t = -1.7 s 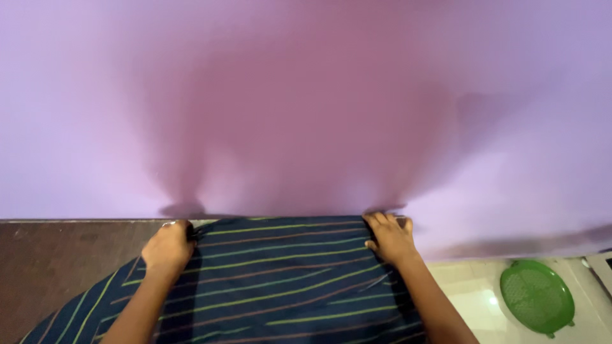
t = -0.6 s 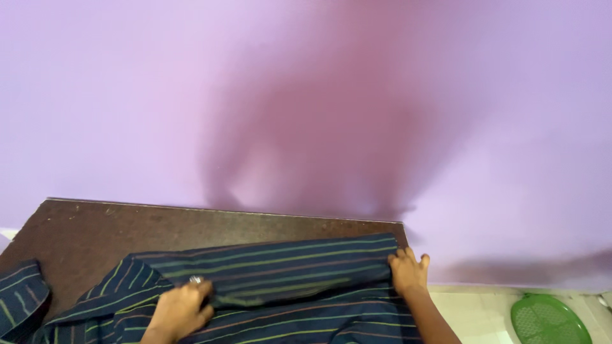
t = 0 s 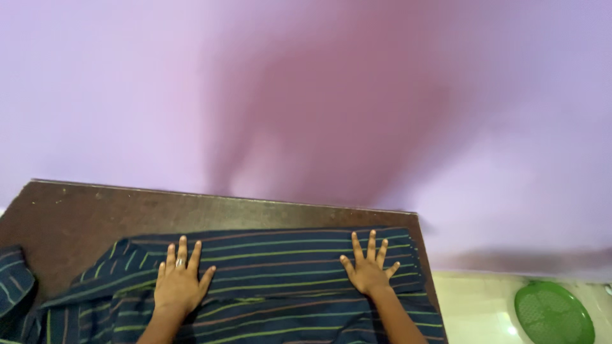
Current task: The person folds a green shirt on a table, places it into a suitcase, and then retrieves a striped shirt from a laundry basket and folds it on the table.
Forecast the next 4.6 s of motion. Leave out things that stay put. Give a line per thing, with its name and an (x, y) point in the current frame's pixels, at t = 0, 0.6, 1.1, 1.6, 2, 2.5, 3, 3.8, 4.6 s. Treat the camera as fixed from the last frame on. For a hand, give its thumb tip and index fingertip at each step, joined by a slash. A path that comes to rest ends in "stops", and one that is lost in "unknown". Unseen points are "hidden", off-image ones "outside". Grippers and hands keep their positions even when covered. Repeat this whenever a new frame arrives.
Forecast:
navy striped shirt: (244, 311) (246, 315) (233, 338) outside outside (221, 329) (217, 319) stops
left hand: (213, 268)/(197, 241) (202, 309)/(192, 287) outside/(183, 343) outside (92, 333)/(92, 315) (80, 287)/(90, 257) (155, 304)/(143, 273) outside/(172, 318) outside/(241, 300)
right hand: (341, 257)/(354, 234) (353, 293)/(369, 275) outside/(347, 319) (311, 341)/(329, 313) (195, 321)/(199, 306) (179, 340)/(197, 297) (215, 340)/(229, 306) outside/(359, 336) outside/(357, 320)

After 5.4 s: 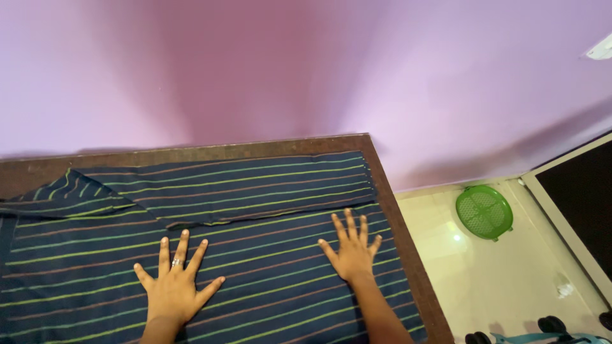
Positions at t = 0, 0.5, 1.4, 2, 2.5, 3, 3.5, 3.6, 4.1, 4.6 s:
navy striped shirt: (196, 263) (192, 260) (191, 253) (188, 257) (181, 264) (157, 274) (139, 305) stops
left hand: (222, 281)/(205, 241) (225, 277)/(208, 234) (220, 269)/(204, 228) (216, 267)/(196, 229) (155, 297)/(143, 274) outside outside outside outside outside
right hand: (318, 241)/(333, 213) (308, 252)/(334, 227) (306, 247)/(332, 221) (305, 243)/(330, 218) (265, 261)/(280, 235) outside/(125, 297) outside outside outside (72, 333)/(84, 320)

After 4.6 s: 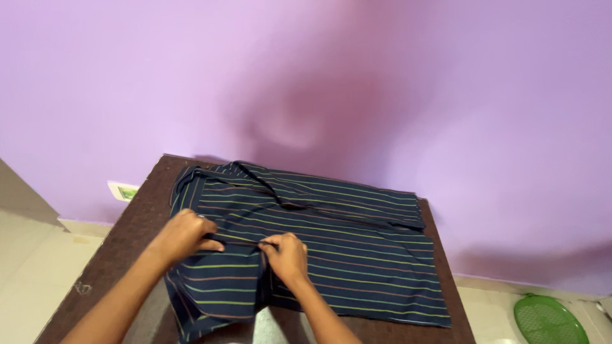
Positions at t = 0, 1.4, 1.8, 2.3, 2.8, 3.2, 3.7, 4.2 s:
navy striped shirt: (287, 244) (297, 240) (299, 239) (302, 243) stops
left hand: (221, 249)/(209, 237) (278, 293)/(265, 266) (261, 294)/(260, 275) (260, 302)/(267, 285) (260, 310)/(267, 293) (258, 319)/(263, 303) (279, 316)/(274, 283) (282, 331)/(269, 289)
right hand: (261, 244)/(264, 241) (386, 207)/(363, 200) (406, 227)/(391, 219) (413, 250)/(403, 247) (427, 303)/(435, 299) (432, 316)/(436, 318) (393, 314)/(409, 294) (341, 301)/(351, 277)

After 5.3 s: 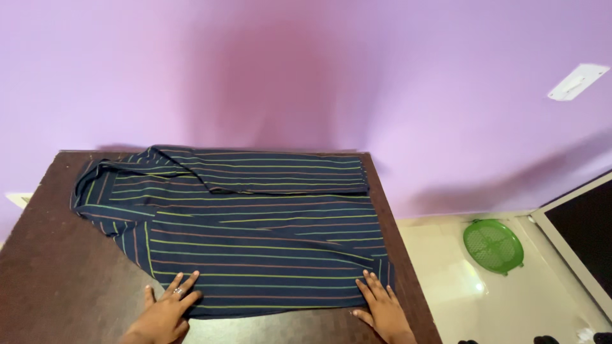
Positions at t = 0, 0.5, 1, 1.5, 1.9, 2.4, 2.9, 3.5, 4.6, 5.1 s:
navy striped shirt: (237, 232) (236, 232) (222, 221) (221, 211) (222, 214) (217, 222) (215, 221) (224, 215) stops
left hand: (181, 327)/(198, 296) (182, 303)/(190, 286) (178, 253)/(181, 249) (188, 227)/(187, 230) (192, 228)/(188, 228) (202, 210)/(192, 217) (199, 213)/(195, 220) (213, 226)/(206, 206) (216, 228)/(208, 209) (217, 229)/(210, 210)
right hand: (354, 313)/(360, 281) (380, 291)/(373, 282) (377, 254)/(375, 248) (363, 220)/(365, 217) (359, 221)/(369, 217) (345, 210)/(344, 218) (347, 214)/(348, 218) (313, 221)/(326, 204) (283, 225)/(289, 203) (348, 222)/(356, 201)

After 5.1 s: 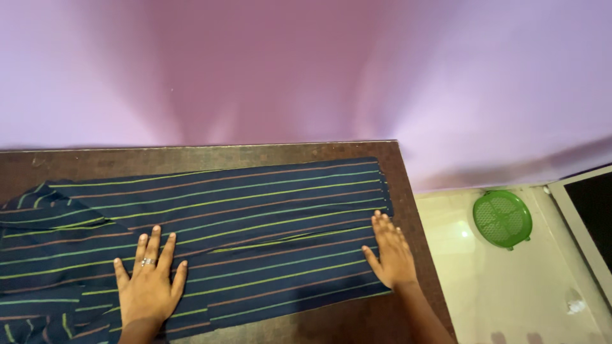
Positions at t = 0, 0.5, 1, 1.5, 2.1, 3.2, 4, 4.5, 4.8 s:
navy striped shirt: (191, 250) (191, 250) (191, 250) (191, 250) (191, 250) (173, 261) (162, 274) (144, 266) (137, 269)
left hand: (184, 261)/(173, 233) (194, 266)/(180, 236) (192, 267)/(178, 237) (187, 264)/(177, 230) (169, 277)/(157, 241) (187, 270)/(170, 240) (259, 236)/(272, 236) (243, 261)/(239, 249) (233, 261)/(226, 242)
right hand: (365, 244)/(376, 213) (246, 273)/(250, 238) (326, 233)/(337, 206) (361, 231)/(388, 217) (352, 245)/(379, 244) (357, 238)/(360, 246) (299, 234)/(311, 220) (252, 237)/(249, 213) (295, 251)/(295, 254)

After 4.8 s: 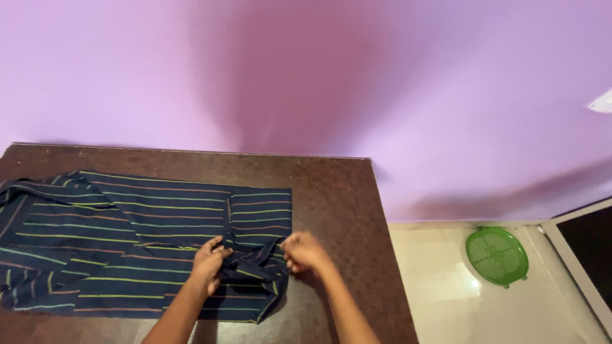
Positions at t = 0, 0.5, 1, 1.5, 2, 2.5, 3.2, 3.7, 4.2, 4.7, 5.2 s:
navy striped shirt: (153, 246) (148, 240) (151, 236) (151, 250) (159, 249) (160, 241) (171, 244) (166, 245) stops
left hand: (232, 249)/(227, 235) (239, 255)/(232, 266) (218, 277)/(198, 253) (243, 268)/(238, 252) (231, 268)/(216, 256) (236, 267)/(243, 250) (251, 268)/(264, 238) (262, 263)/(251, 229) (261, 263)/(255, 230) (262, 262)/(255, 227) (263, 250)/(253, 219)
right hand: (284, 242)/(284, 245) (256, 296)/(277, 265) (282, 296)/(280, 285) (262, 295)/(273, 284) (273, 316)/(281, 289) (285, 300)/(279, 293) (285, 235)/(286, 219) (271, 198)/(269, 184) (259, 199)/(262, 188) (269, 246)/(283, 221) (271, 259)/(287, 231)

